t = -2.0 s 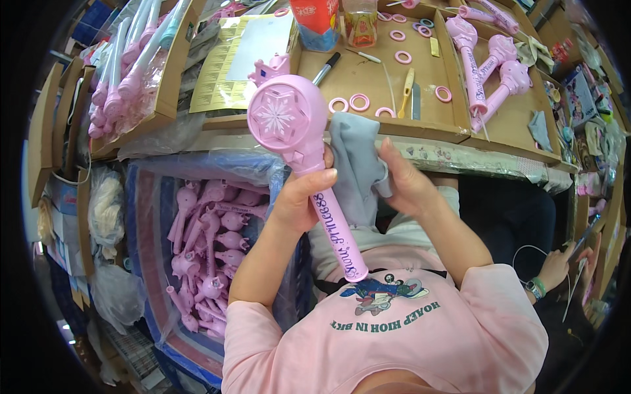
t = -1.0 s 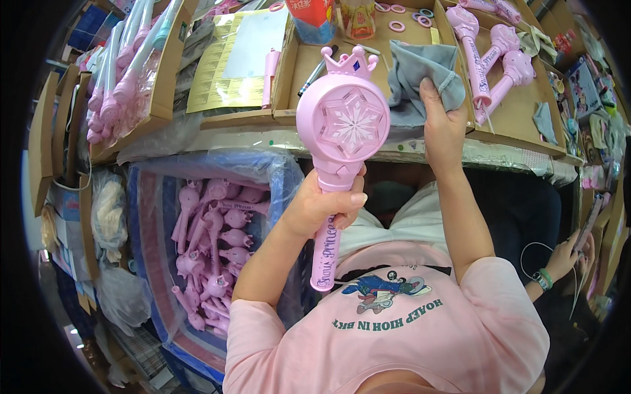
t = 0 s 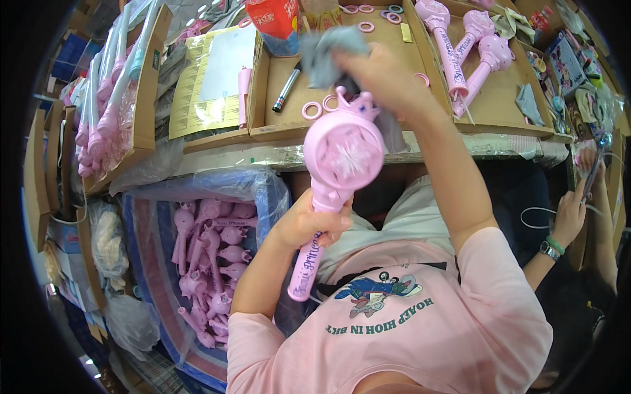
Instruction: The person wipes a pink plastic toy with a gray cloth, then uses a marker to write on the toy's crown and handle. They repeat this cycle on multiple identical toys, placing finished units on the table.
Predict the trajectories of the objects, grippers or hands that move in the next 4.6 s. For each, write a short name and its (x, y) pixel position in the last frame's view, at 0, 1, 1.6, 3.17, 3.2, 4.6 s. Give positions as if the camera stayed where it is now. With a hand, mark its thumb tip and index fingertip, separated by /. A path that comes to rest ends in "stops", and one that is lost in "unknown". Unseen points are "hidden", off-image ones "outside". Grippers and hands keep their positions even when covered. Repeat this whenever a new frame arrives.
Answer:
pink snowflake toy wand: (331, 195) (326, 197) (329, 198) (318, 191) (320, 189) (324, 184)
blue-gray cloth: (335, 54) (383, 96) (377, 87) (390, 97) (391, 93) (342, 155)
left hand: (349, 228)/(351, 208) (333, 231)/(343, 209) (337, 233)/(346, 213) (348, 201)/(325, 155) (347, 200)/(321, 154) (333, 187)/(316, 146)
right hand: (341, 59)/(335, 64) (349, 95)/(333, 84) (358, 86)/(341, 85) (395, 70)/(390, 71) (398, 71)/(397, 70) (336, 157)/(340, 133)

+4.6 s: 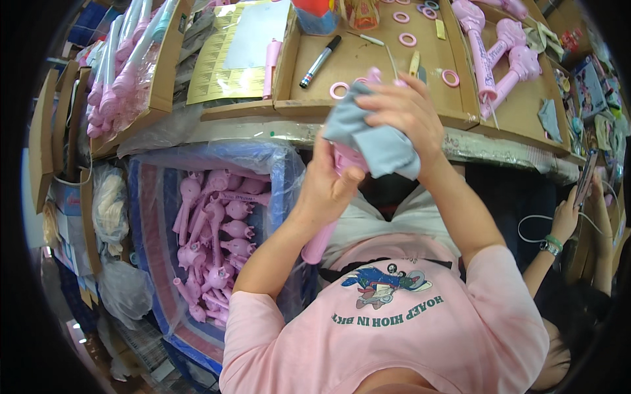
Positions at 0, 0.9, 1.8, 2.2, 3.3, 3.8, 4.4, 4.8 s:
pink snowflake toy wand: (347, 165) (303, 98) (268, 141) (264, 147) (404, 75) (405, 78) (397, 73) (387, 75)
blue-gray cloth: (373, 138) (315, 148) (359, 208) (336, 215) (417, 195) (416, 193) (415, 185) (407, 185)
yellow label sheets: (239, 53) (239, 53) hidden hidden (243, 30) (233, 19) (237, 49) (235, 48)
left hand: (360, 169)/(342, 127) (236, 161)/(282, 107) (197, 151)/(258, 94) (204, 145)/(267, 99) (194, 45)/(210, 47) (166, 29)/(179, 25) (254, 86)/(245, 76) (285, 88)/(277, 76)
right hand: (366, 139)/(374, 115) (335, 172)/(324, 127) (345, 232)/(339, 205) (330, 235)/(318, 199) (418, 206)/(408, 176) (416, 203)/(407, 178) (415, 198)/(405, 171) (408, 195)/(398, 169)

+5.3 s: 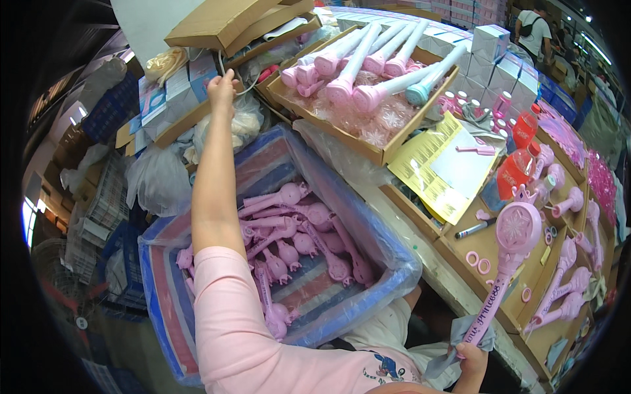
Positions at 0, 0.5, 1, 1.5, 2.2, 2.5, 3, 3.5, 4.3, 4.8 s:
pink snowflake toy wand: (509, 264) (534, 236) (533, 232) (533, 228) (528, 223) (527, 219) (519, 217) (521, 225) (535, 221) (523, 221)
blue-gray cloth: (465, 340) (486, 321) (486, 318) (487, 315) (488, 307) (491, 303) (482, 310) (481, 315) (497, 309) (491, 311)
shallow cardboard tray: (225, 20) (208, 2) (220, 16) (197, 12) outside (104, 70) (129, 92) (143, 85) (121, 129) (104, 197)
left hand: (232, 69)/(230, 74) (169, 1)/(181, 11) (202, 40)/(198, 59) (171, 39)/(181, 38) (241, 11)/(252, 13) (120, 78)/(109, 91) (149, 98)/(147, 89) (181, 69)/(176, 61) (140, 114)/(133, 116) (122, 222)/(119, 230)
right hand: (460, 346)/(468, 325) (478, 337)/(485, 319) (481, 331)/(492, 309) (483, 322)/(497, 295) (484, 322)/(488, 303) (489, 314)/(487, 306) (478, 319)/(487, 292) (473, 328)/(486, 301) (499, 318)/(491, 316) (491, 320)/(492, 311)

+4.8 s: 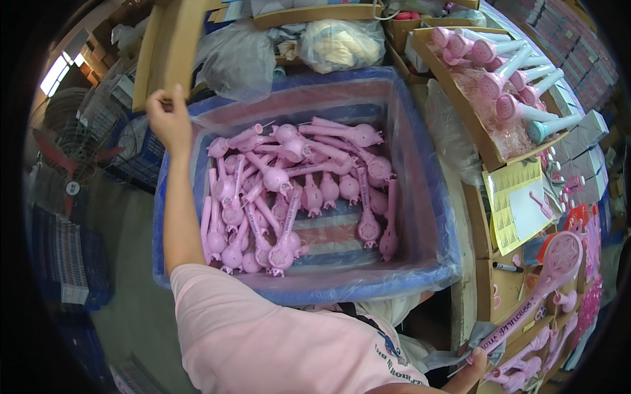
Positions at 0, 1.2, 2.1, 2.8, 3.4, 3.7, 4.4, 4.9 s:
pink snowflake toy wand: (543, 288) (538, 300) (500, 286) (504, 275) (487, 235) (491, 235) (493, 301) (461, 330)
blue-gray cloth: (480, 343) (454, 358) (446, 342) (437, 337) (454, 343) (457, 342) (489, 347) (519, 346)
shallow cardboard tray: (170, 51) (179, 89) hidden hidden hidden hidden hidden hidden
left hand: (178, 87)/(169, 95) outside (515, 276)/(506, 286) (514, 248)/(512, 274) (505, 216)/(500, 220) (505, 217)/(501, 231) (504, 302)/(490, 305) (453, 347)/(471, 323)
right hand: (478, 350)/(479, 342) (459, 358)/(459, 354) (439, 337)/(453, 314) (439, 349)/(440, 310) (464, 333)/(460, 323) (464, 333)/(464, 324) (495, 346)/(498, 336) (517, 340)/(517, 327)

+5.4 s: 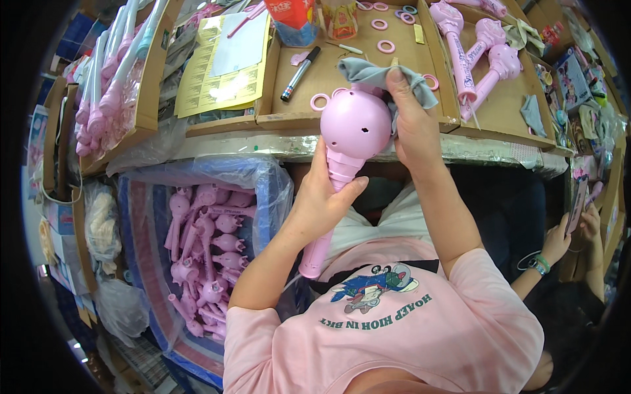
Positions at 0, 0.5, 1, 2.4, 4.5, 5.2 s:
pink snowflake toy wand: (344, 165) (303, 150) (263, 146) (264, 178) (321, 174) (319, 175)
blue-gray cloth: (386, 84) (400, 52) stops
black marker pen: (300, 74) (305, 64) (311, 54) (355, 207) (403, 130) (409, 129)
left hand: (361, 181)/(324, 130) (327, 156)/(316, 140) (249, 137)/(284, 132) (231, 123)/(258, 164) (351, 182)/(336, 170) (340, 184)/(339, 188)
right hand: (392, 68)/(365, 65) (383, 29)/(392, 15) (318, 57)/(311, 46) (357, 213)/(352, 195) (367, 103)/(374, 93) (369, 103)/(377, 93)

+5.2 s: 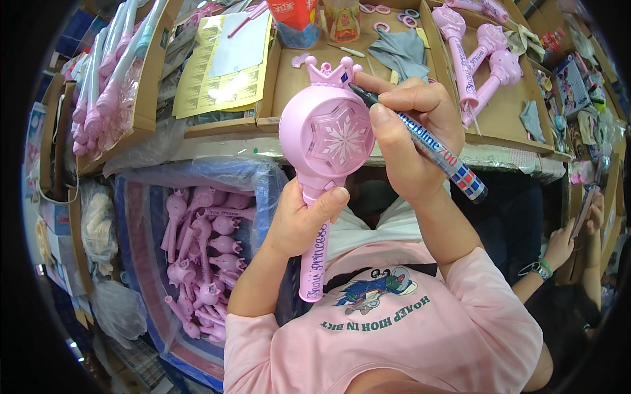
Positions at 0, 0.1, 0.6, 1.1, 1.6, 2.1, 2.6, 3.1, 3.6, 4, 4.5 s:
pink snowflake toy wand: (321, 180) (321, 180) (320, 180) (284, 170) (223, 171) (187, 175) (196, 197) (189, 202) (196, 210) (180, 227) (164, 240)
black marker pen: (420, 141) (421, 141) (418, 139) (429, 134) (332, 206) (324, 152) (205, 77) (205, 77) (205, 77) (205, 77) hidden
light gray rag: hidden hidden hidden hidden hidden hidden (182, 44) (181, 52) (188, 44) (188, 103) (164, 182)
left hand: (343, 190)/(341, 193) (341, 189)/(340, 194) (343, 191)/(341, 194) (265, 168)/(315, 162) (171, 137)/(217, 124) (152, 161)/(189, 145) (209, 197)/(221, 197) (199, 212)/(213, 200) (205, 216)/(218, 206) (190, 234)/(200, 224) (176, 247)/(181, 228)
right hand: (375, 109)/(384, 100) (374, 110)/(383, 101) (374, 108)/(379, 98) (399, 112)/(413, 96) (313, 204)/(319, 185) (340, 150)/(344, 141) (194, 63)/(194, 55) (211, 32)/(205, 29) (214, 18)/(216, 12) (212, 136)/(205, 131) (182, 171)/(179, 163)

